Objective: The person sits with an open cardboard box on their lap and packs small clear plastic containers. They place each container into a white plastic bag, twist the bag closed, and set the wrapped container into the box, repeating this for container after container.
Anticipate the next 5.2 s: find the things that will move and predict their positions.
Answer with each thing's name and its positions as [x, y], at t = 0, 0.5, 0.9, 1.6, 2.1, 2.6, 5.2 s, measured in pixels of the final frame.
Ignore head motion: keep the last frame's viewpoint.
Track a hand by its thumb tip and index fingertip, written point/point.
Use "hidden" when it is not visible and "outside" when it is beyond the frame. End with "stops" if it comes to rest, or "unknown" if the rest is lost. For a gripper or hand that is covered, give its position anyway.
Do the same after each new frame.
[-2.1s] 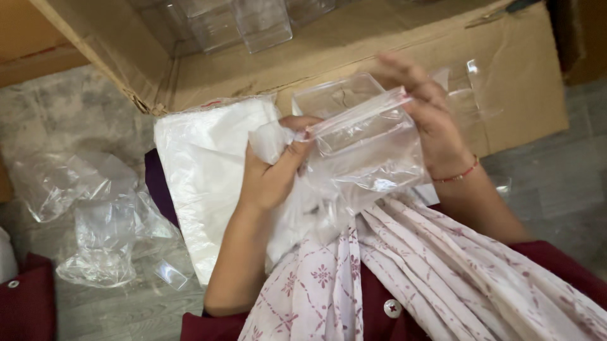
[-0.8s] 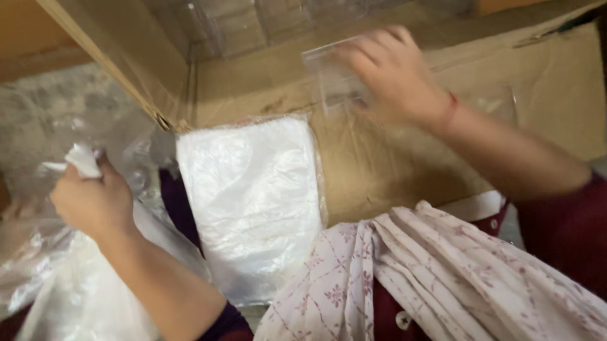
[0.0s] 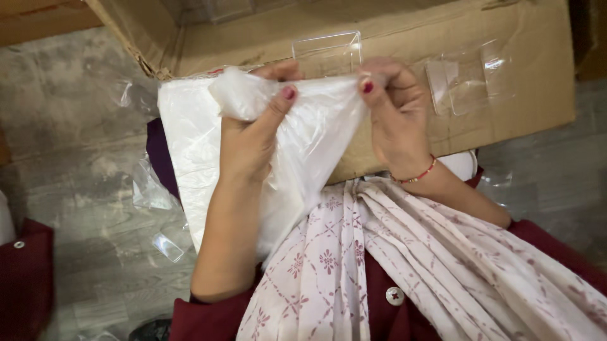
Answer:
bunch of white plastic bags: [299, 152] [302, 156] [296, 151] [303, 156] [294, 149] [296, 164] [151, 187]
thin translucent plastic bag: hidden hidden hidden [323, 109] [314, 109] [330, 133] hidden
left hand: [293, 101]/[286, 73] [301, 101]/[288, 95] [302, 91]/[290, 77] [302, 82]/[304, 84] [280, 88]/[286, 89] [293, 90]/[298, 95] [103, 147]/[114, 137]
right hand: [360, 89]/[360, 86] [340, 91]/[338, 89] [351, 81]/[345, 84] [361, 77]/[356, 93] [370, 78]/[341, 78] [364, 69]/[365, 80] unknown

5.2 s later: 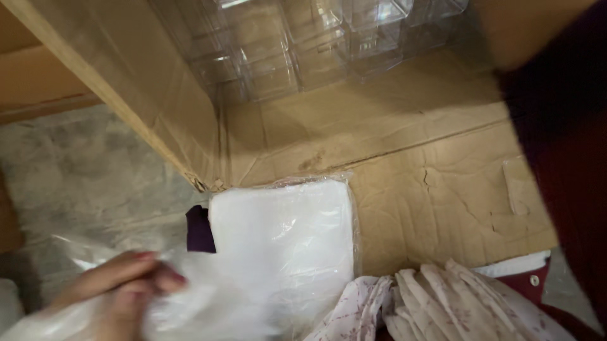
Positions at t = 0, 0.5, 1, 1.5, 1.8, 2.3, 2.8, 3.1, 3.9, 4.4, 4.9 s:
bunch of white plastic bags: [194, 303] [341, 208] [338, 204] [386, 247] [410, 249] [342, 224] [359, 262] [313, 236] [137, 315] [256, 322] [309, 244]
clear plastic container: hidden hidden [406, 59] [423, 146] [423, 146] [423, 146] [449, 191] [372, 311] hidden hidden [150, 258]
clear plastic container: hidden hidden hidden hidden hidden hidden hidden hidden hidden [261, 65] [363, 151]
thin translucent plastic bag: hidden hidden hidden hidden [503, 260] [456, 202] [486, 225] [403, 308] hidden hidden [138, 264]
left hand: [141, 265]/[150, 244] [307, 114]/[318, 104] [310, 118]/[306, 89] [401, 188]/[398, 147] [430, 164]/[416, 137] [352, 128]/[343, 118] [376, 162]/[377, 157] [309, 159]/[312, 153] [117, 219]/[108, 228] [240, 256]/[251, 216] [294, 193]/[280, 165]

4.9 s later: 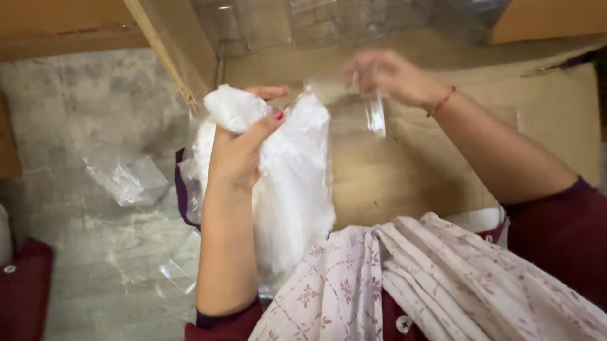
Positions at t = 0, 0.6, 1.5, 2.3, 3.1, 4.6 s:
bunch of white plastic bags: [289, 175] [325, 175] [328, 191] [293, 217] [298, 227] [137, 233]
clear plastic container: [349, 106] [354, 108] [354, 108] [354, 108] [370, 166] [164, 129]
thin translucent plastic bag: hidden [354, 143] [368, 146] [360, 169] [374, 177] [159, 127]
left hand: [280, 124]/[271, 99] [326, 123]/[313, 95] [333, 121]/[325, 103] [270, 147]/[270, 147] [309, 137]/[315, 117] [119, 184]/[80, 166]
right hand: [357, 79]/[340, 63] [382, 107]/[384, 102] [413, 96]/[402, 101] [449, 110]/[439, 111] [425, 127]/[397, 96] unknown

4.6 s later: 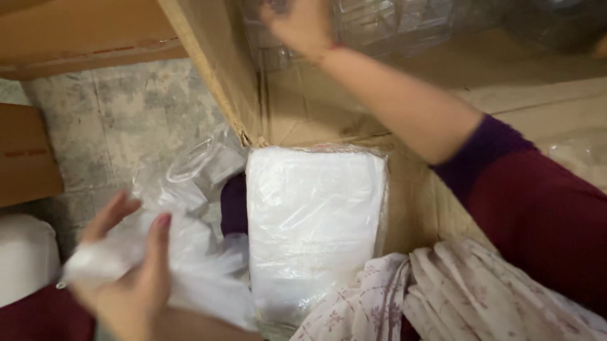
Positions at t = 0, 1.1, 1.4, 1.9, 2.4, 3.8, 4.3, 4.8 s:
bunch of white plastic bags: [185, 275] [405, 238] [399, 226] [372, 257] [391, 250] [116, 279] [180, 328] [397, 285]
clear plastic container: hidden [419, 128] [419, 128] [419, 128] [449, 172] [176, 215] hidden hidden
clear plastic container: hidden hidden hidden hidden hidden [291, 20] [319, 48] [466, 156]
thin translucent plastic bag: hidden hidden [449, 209] [454, 226] [471, 200] [147, 206] hidden hidden
left hand: [164, 221]/[123, 204] [438, 194]/[414, 154] [388, 161]/[379, 154] [355, 191]/[341, 180] [381, 159]/[375, 127] [77, 225]/[54, 235] [76, 290]/[48, 280] [417, 208]/[427, 195]

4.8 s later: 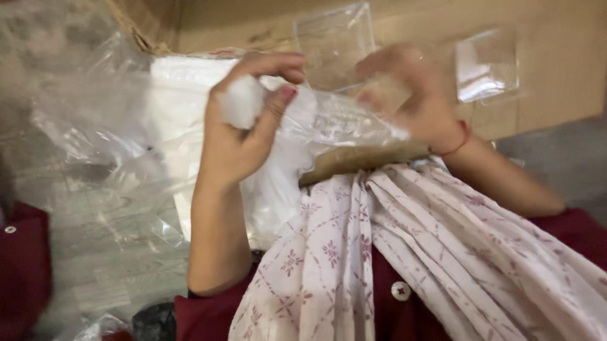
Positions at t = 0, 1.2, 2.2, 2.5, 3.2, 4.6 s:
bunch of white plastic bags: [275, 161] [302, 150] [301, 143] [296, 142] [275, 191] [293, 143]
thin translucent plastic bag: [346, 123] [345, 108] [333, 92] [330, 90] [327, 152] [345, 93]
left hand: [288, 88]/[290, 70] [285, 93]/[271, 81] [278, 81]/[266, 72] [274, 81]/[257, 64] [224, 106]/[251, 142] [278, 62]/[272, 56]
right hand: [361, 111]/[358, 68] [386, 61]/[381, 56] [383, 46]/[387, 41] [385, 40]/[387, 32] [413, 52]/[410, 82] [387, 20]/[398, 16]

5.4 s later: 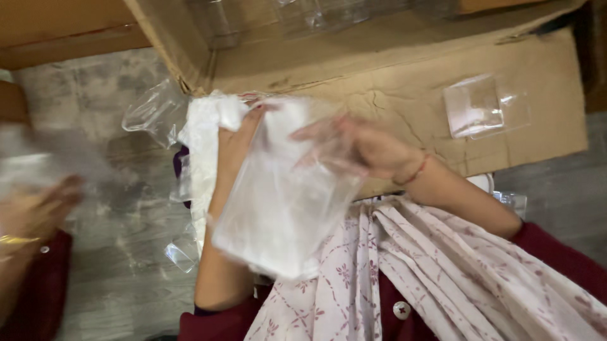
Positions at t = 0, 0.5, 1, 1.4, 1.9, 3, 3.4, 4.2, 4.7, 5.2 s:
bunch of white plastic bags: [256, 180] [88, 260] [126, 257] [146, 265] [243, 223] [311, 169] [312, 167] [317, 189] [291, 208] [312, 180]
clear plastic container: [270, 227] [72, 192] [121, 175] [121, 175] [121, 175] [121, 175] hidden hidden hidden hidden
clear plastic container: hidden hidden [238, 29] [277, 26] [351, 119] [342, 112] [342, 112] [342, 112] [342, 112] [346, 118]
thin translucent plastic bag: [285, 194] [74, 187] [116, 178] [116, 178] [116, 178] [116, 178] hidden hidden hidden hidden
thin translucent plastic bag: hidden hidden hidden hidden hidden hidden hidden [344, 142] [342, 163] [353, 137]
left hand: [253, 103]/[264, 89] [21, 209]/[30, 211] [65, 209]/[56, 200] [47, 244]/[50, 210] [240, 166]/[236, 141] [308, 127]/[296, 99] [308, 136]/[294, 121] [318, 120]/[317, 123] [294, 140]/[297, 140] [309, 100]/[307, 97]
right hand: [347, 105]/[315, 111] [247, 66]/[244, 35] [237, 48]/[222, 10] [288, 46]/outside [336, 166]/[325, 125] [366, 115]/[368, 99] [368, 127]/[369, 108] [382, 118]/[379, 135] [408, 95]/[404, 119] [383, 87]/[380, 75]

